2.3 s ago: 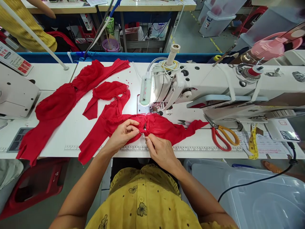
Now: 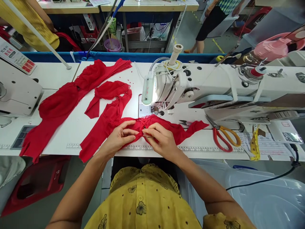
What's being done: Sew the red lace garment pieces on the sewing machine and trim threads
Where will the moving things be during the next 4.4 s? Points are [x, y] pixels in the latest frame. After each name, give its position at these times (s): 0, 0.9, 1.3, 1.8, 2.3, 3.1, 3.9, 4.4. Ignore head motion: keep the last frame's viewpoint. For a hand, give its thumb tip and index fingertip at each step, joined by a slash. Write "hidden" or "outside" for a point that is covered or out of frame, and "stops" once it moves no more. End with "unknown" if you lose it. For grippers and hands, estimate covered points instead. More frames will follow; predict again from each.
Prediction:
left hand: [139, 136]/[136, 123] [142, 132]/[138, 123] [142, 129]/[136, 123] [142, 130]/[136, 124] [142, 129]/[135, 124] [140, 130]/[136, 124] [139, 132]/[141, 130] [139, 130]/[139, 131]
right hand: [147, 135]/[142, 133] [149, 136]/[148, 138] [153, 138]/[153, 140] [144, 135]/[140, 135] [149, 135]/[149, 137] [148, 133]/[148, 136] [189, 123]/[185, 122] [192, 125]/[184, 120]

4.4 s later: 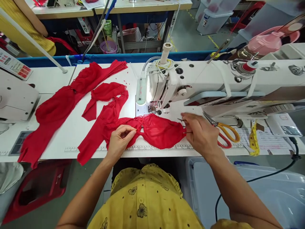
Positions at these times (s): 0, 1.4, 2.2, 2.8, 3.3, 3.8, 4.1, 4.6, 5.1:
pink thread snips: [184, 121] [185, 114] stops
thin metal awl: hidden hidden [151, 151] [150, 150] [152, 152] [151, 146] [153, 136] [156, 134] [156, 134]
left hand: [136, 131]/[136, 131] [138, 134]/[141, 128] [131, 136]/[136, 133] [129, 135]/[135, 129] [125, 137]/[137, 134] [135, 137]/[141, 133] [134, 137]/[139, 130] [132, 141]/[140, 129] [129, 142]/[140, 129]
right hand: [189, 123]/[180, 118] [161, 133]/[151, 129] [150, 141]/[142, 139] [150, 140]/[142, 139] [152, 140]/[144, 139] [149, 138]/[143, 135] [149, 137]/[143, 131] [152, 141]/[143, 127] [151, 142]/[142, 123]

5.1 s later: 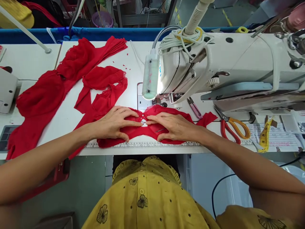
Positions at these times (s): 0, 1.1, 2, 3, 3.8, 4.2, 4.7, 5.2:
red lace bra piece: [144, 120] [143, 119] [144, 120] [152, 123] [156, 131] [149, 133] [75, 133] [131, 127]
left hand: [130, 139]/[143, 124] [129, 139]/[142, 124] [130, 139]/[142, 124] [146, 129]/[150, 128] [154, 140]/[150, 138] [145, 136]/[143, 136] [85, 116]/[82, 115] [146, 112]/[142, 109]
right hand: [155, 139]/[146, 118] [155, 138]/[146, 121] [156, 139]/[147, 122] [154, 138]/[156, 135] [158, 143]/[161, 143] [157, 148]/[159, 146] [85, 143]/[95, 136] [149, 129]/[151, 124]

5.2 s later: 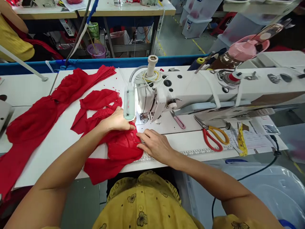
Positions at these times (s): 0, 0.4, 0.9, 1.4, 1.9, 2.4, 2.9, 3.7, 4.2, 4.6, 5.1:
red lace bra piece: [122, 143] [125, 142] [126, 142] [126, 143] [128, 144] [130, 141] [131, 140] [131, 139] [127, 136] [126, 130] [125, 128]
thin metal awl: hidden [144, 143] [142, 142] [141, 141] [151, 147] [149, 142] [150, 142] [150, 143] [148, 145] [148, 146] [147, 140]
left hand: [135, 128]/[131, 125] [132, 134]/[136, 133] [133, 134]/[138, 131] [132, 135]/[139, 132] [134, 133]/[141, 130] [135, 128]/[141, 125] [136, 128]/[143, 124] [136, 127]/[141, 123] [135, 125]/[140, 121] [134, 129]/[140, 126] [134, 125]/[137, 122]
right hand: [138, 144]/[140, 139] [139, 144]/[139, 137] [150, 128]/[148, 125] [144, 128]/[142, 131] [146, 140]/[145, 135] [145, 139]/[144, 131] [145, 138]/[144, 132] [146, 139]/[144, 130] [145, 139]/[142, 129] [145, 139]/[141, 131] [146, 134]/[142, 126]

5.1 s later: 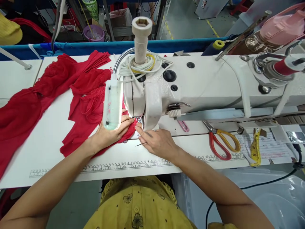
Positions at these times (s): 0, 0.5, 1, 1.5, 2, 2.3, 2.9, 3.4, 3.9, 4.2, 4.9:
red lace bra piece: [117, 129] [105, 129] [100, 137] hidden [134, 148] [135, 145] [134, 140] [135, 145] [134, 143] [134, 138] [134, 139]
thin metal awl: [142, 144] [145, 144] [150, 163] outside [181, 173] [174, 144] [167, 109] hidden hidden hidden hidden
left hand: [127, 126]/[132, 121] [119, 137]/[130, 131] [123, 164]/[123, 167] unknown
right hand: [140, 137]/[136, 127] [142, 135]/[141, 132] [138, 152]/[132, 146] unknown

